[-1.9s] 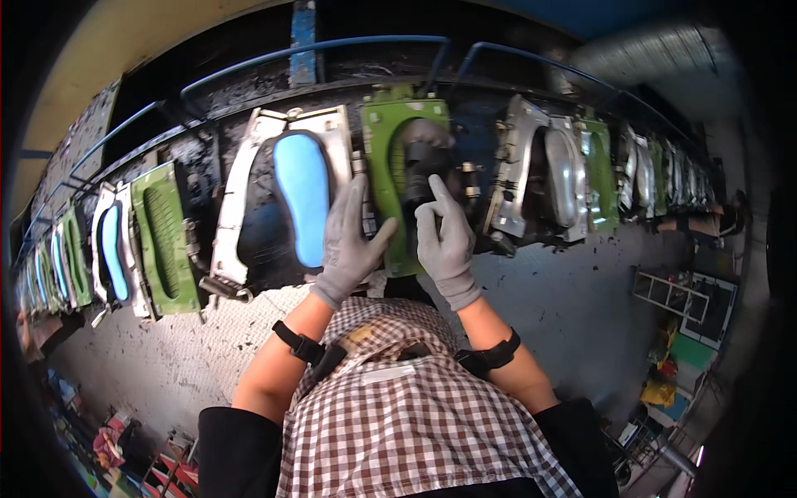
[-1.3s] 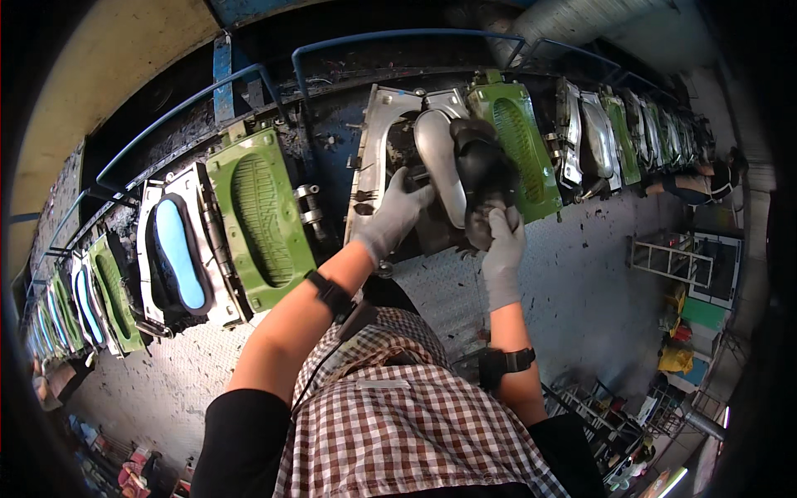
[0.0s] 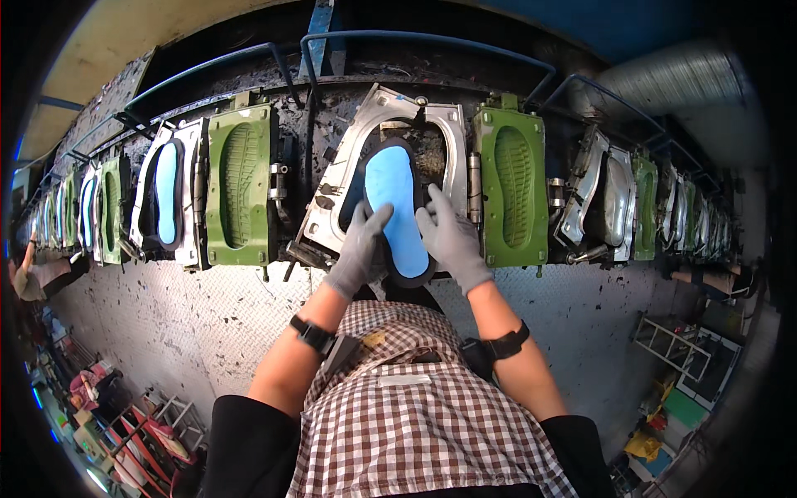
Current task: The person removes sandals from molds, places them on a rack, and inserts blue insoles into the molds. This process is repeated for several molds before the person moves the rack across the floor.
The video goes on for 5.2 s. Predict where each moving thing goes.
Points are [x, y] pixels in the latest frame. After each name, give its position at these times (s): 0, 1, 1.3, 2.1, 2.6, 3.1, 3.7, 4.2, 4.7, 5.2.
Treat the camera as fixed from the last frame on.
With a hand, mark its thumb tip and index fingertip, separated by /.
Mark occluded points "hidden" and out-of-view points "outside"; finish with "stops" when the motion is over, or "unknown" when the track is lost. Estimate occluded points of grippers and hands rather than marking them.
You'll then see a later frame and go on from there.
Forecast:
black sandal with blue insole: [396, 212] [407, 181] [366, 153] hidden hidden [471, 172] stops
black sandal with blue insole: hidden hidden [551, 431] [538, 430] [649, 302] [644, 217] [658, 194] [626, 167] [634, 212] [616, 214]
black sandal with blue insole: hidden hidden [555, 442] [545, 443] [639, 312] [672, 214] [663, 219] stops
silver metal shoe last: hidden hidden [614, 200] [614, 200] [614, 200] [614, 200] [583, 208] [556, 215] hidden hidden
left hand: [389, 212]/[391, 202] [390, 178]/[388, 166] [382, 108]/[386, 95] [587, 287]/[594, 276] [615, 319]/[626, 286] [618, 228]/[601, 198] [594, 171]/[593, 178] [555, 180]/[563, 183] [599, 215]/[580, 216] [603, 194]/[576, 171]
right hand: [417, 211]/[429, 191] [484, 229]/[486, 206] [515, 381]/[519, 380] [526, 432]/[520, 432] [606, 322]/[604, 316] [649, 232]/[645, 232] [632, 216]/[630, 212] [592, 188]/[592, 183] [612, 243]/[605, 238] [601, 225]/[599, 211]

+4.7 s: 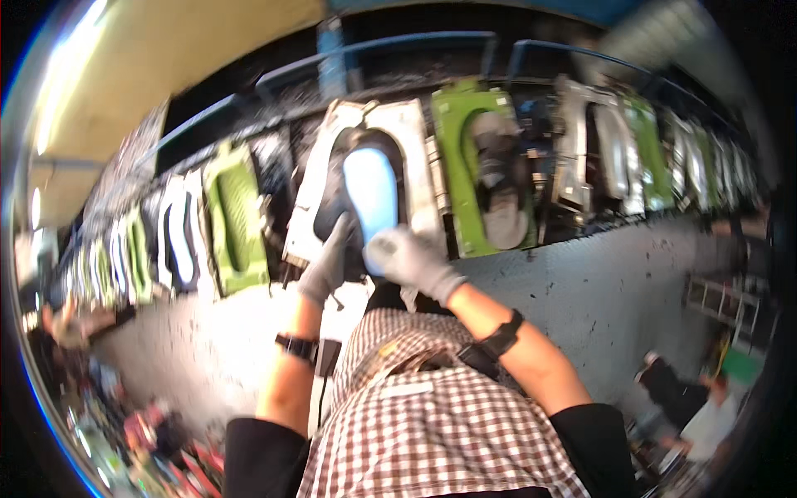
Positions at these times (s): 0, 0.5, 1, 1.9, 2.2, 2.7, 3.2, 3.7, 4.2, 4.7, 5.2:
black sandal with blue insole: [371, 203] [361, 212] [365, 172] [411, 178] stops
black sandal with blue insole: [501, 181] [501, 181] [501, 181] [622, 169] [648, 145] [599, 124] [613, 157] [616, 154] [619, 139] [615, 142] hidden
silver metal shoe last: [613, 152] [613, 152] [613, 152] [613, 152] [576, 137] [591, 180] hidden hidden hidden hidden hidden
left hand: [354, 219]/[365, 220] [359, 189]/[347, 172] [359, 147]/[341, 137] [591, 181]/[575, 150] [575, 123]/[568, 123] [584, 189]/[569, 176] [587, 184]/[574, 173] [593, 140]/[570, 126] [604, 144]/[578, 136] [597, 125]/[585, 116] [703, 205]/[699, 203]
right hand: [370, 250]/[372, 244] [380, 225]/[397, 203] [393, 170]/[396, 139] [613, 205]/[607, 203] [649, 174]/[643, 163] [598, 155]/[587, 141] [608, 171]/[600, 153] [602, 167]/[605, 147] [611, 159]/[608, 137] [682, 279]/[687, 277] [685, 375]/[687, 380]

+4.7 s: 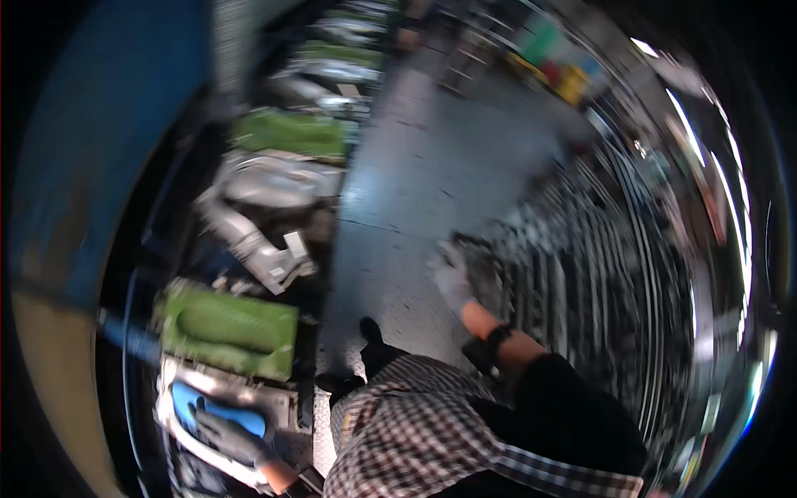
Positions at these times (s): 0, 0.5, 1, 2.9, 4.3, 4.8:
black sandal with blue insole: [218, 413] hidden hidden outside stops
black sandal with blue insole: hidden [614, 423] [598, 434] [381, 112] [219, 200] [221, 287]
black sandal with blue insole: hidden [605, 351] [605, 351] [320, 120] [311, 66] [311, 66]
black sandal with blue insole: hidden [604, 379] [604, 379] [287, 126] hidden hidden
silver metal shoe last: [274, 184] [274, 184] [274, 184] [274, 184] [240, 298] [302, 320]
left hand: [202, 413]/[194, 405] [336, 237]/[337, 225] [579, 341]/[585, 332] [318, 145]/[314, 163] [203, 297]/[213, 297] [245, 344]/[252, 332]
right hand: [435, 257]/[439, 242] [555, 303]/[563, 293] [590, 426]/[593, 442] [392, 129]/[390, 124] [255, 193]/[243, 189] [274, 319]/[261, 323]

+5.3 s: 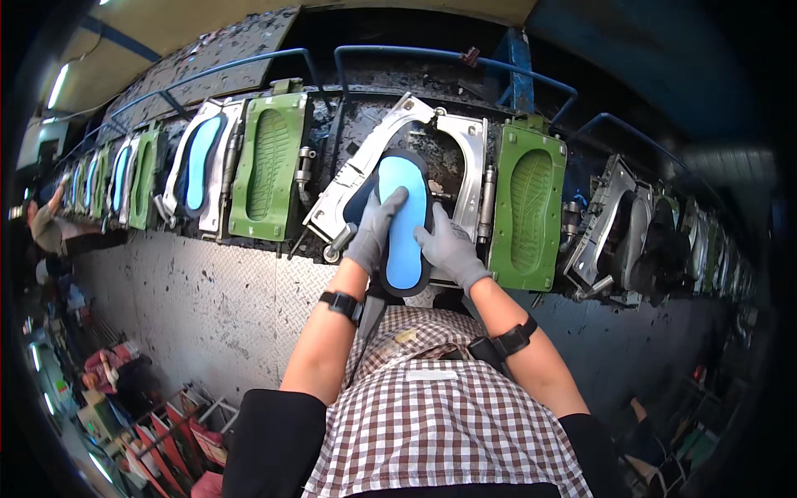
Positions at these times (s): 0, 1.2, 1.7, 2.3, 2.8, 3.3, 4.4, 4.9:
black sandal with blue insole: [403, 222] [431, 184] stops
black sandal with blue insole: [660, 249] [668, 254] [681, 254] [641, 226] [633, 262] [628, 256] [649, 242] [649, 242]
black sandal with blue insole: hidden [687, 262] [687, 262] [687, 262] [687, 262] [687, 262] [688, 249] [721, 268]
black sandal with blue insole: hidden [683, 275] [683, 275] [683, 275] [683, 275] [683, 275] [702, 270] [697, 266]
silver metal shoe last: [635, 237] [635, 237] [631, 240] [611, 281] hidden hidden hidden hidden
left hand: [404, 196]/[395, 181] [556, 230]/[554, 211] [628, 234]/[612, 216] [606, 274]/[597, 257] [605, 282]/[600, 272] [624, 236]/[614, 231] [682, 253]/[678, 247] [694, 254]/[690, 243]
right hand: [421, 229]/[435, 206] [650, 286]/[656, 292] [663, 276]/[667, 268] [626, 257]/[620, 248] [623, 286]/[620, 271] [625, 258]/[630, 243] [711, 286]/[719, 275] [698, 286]/[693, 280]

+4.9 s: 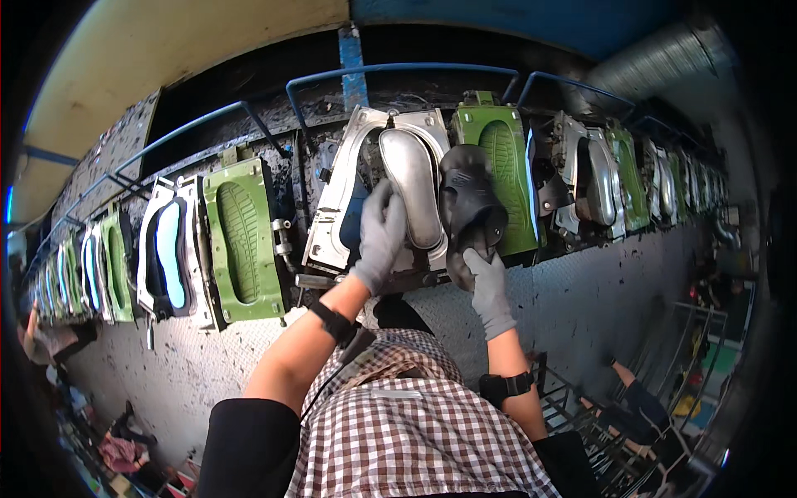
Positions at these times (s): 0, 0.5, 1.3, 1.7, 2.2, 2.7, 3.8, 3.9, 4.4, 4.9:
black sandal with blue insole: [542, 184] [438, 112] [400, 220] [404, 218] [407, 187] [415, 185] stops
black sandal with blue insole: [471, 209] [506, 185] [506, 185] [506, 185] [506, 185] [541, 177] [579, 166] [567, 195] [573, 198] [585, 174]
silver metal shoe last: [411, 184] [398, 201] hidden hidden hidden hidden hidden hidden hidden hidden
silver metal shoe last: [601, 181] [601, 181] [601, 181] [601, 181] [601, 181] [601, 181] [580, 232] hidden hidden hidden
left hand: [397, 199]/[388, 184] [371, 172]/[388, 174] [384, 202]/[377, 191] [396, 185]/[378, 163] [404, 171]/[369, 157] [539, 187]/[532, 170] [589, 246]/[580, 241] [584, 251]/[579, 245] [580, 186]/[570, 180] [591, 161]/[576, 154]
right hand: [462, 250]/[466, 238] [449, 161]/[458, 135] [420, 234]/[425, 207] [418, 229]/[429, 202] [441, 198]/[437, 170] [575, 211]/[573, 199] [592, 215]/[587, 208] [593, 236]/[588, 232] [584, 202]/[580, 187] [596, 177]/[595, 160]

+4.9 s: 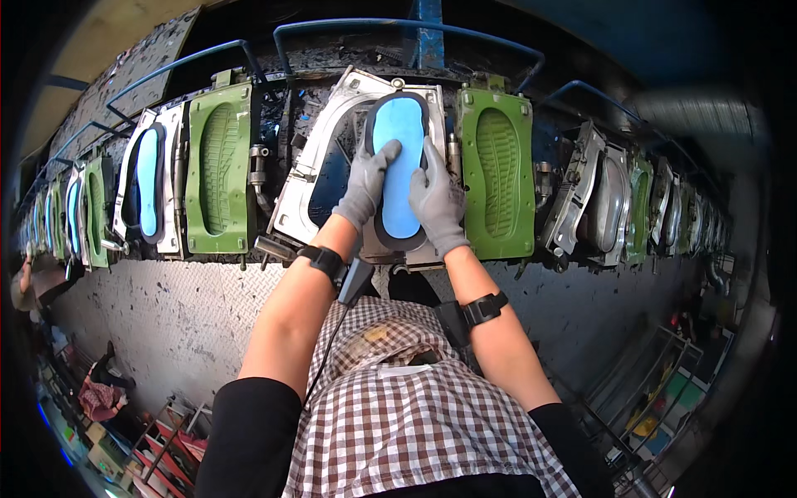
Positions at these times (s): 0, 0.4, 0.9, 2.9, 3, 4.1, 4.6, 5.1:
black sandal with blue insole: [398, 166] [402, 159] [401, 185] [389, 171] [398, 177] [397, 171] hidden hidden
hinged silver mold frame: [311, 156] [311, 156] [306, 177] [347, 191] [357, 198] [380, 156] hidden hidden
left hand: [397, 146]/[391, 134] [415, 198]/[395, 166] [297, 284]/[305, 272] [403, 249]/[420, 241] [390, 269]/[403, 269] [379, 218]/[384, 188] [532, 255]/[532, 244] [609, 286]/[606, 270]
right hand: [417, 172]/[425, 145] [360, 169]/[359, 157] [364, 151]/[358, 143] [397, 232]/[400, 220] [395, 198]/[395, 183] [421, 125]/[419, 106] [666, 387]/[671, 383] outside

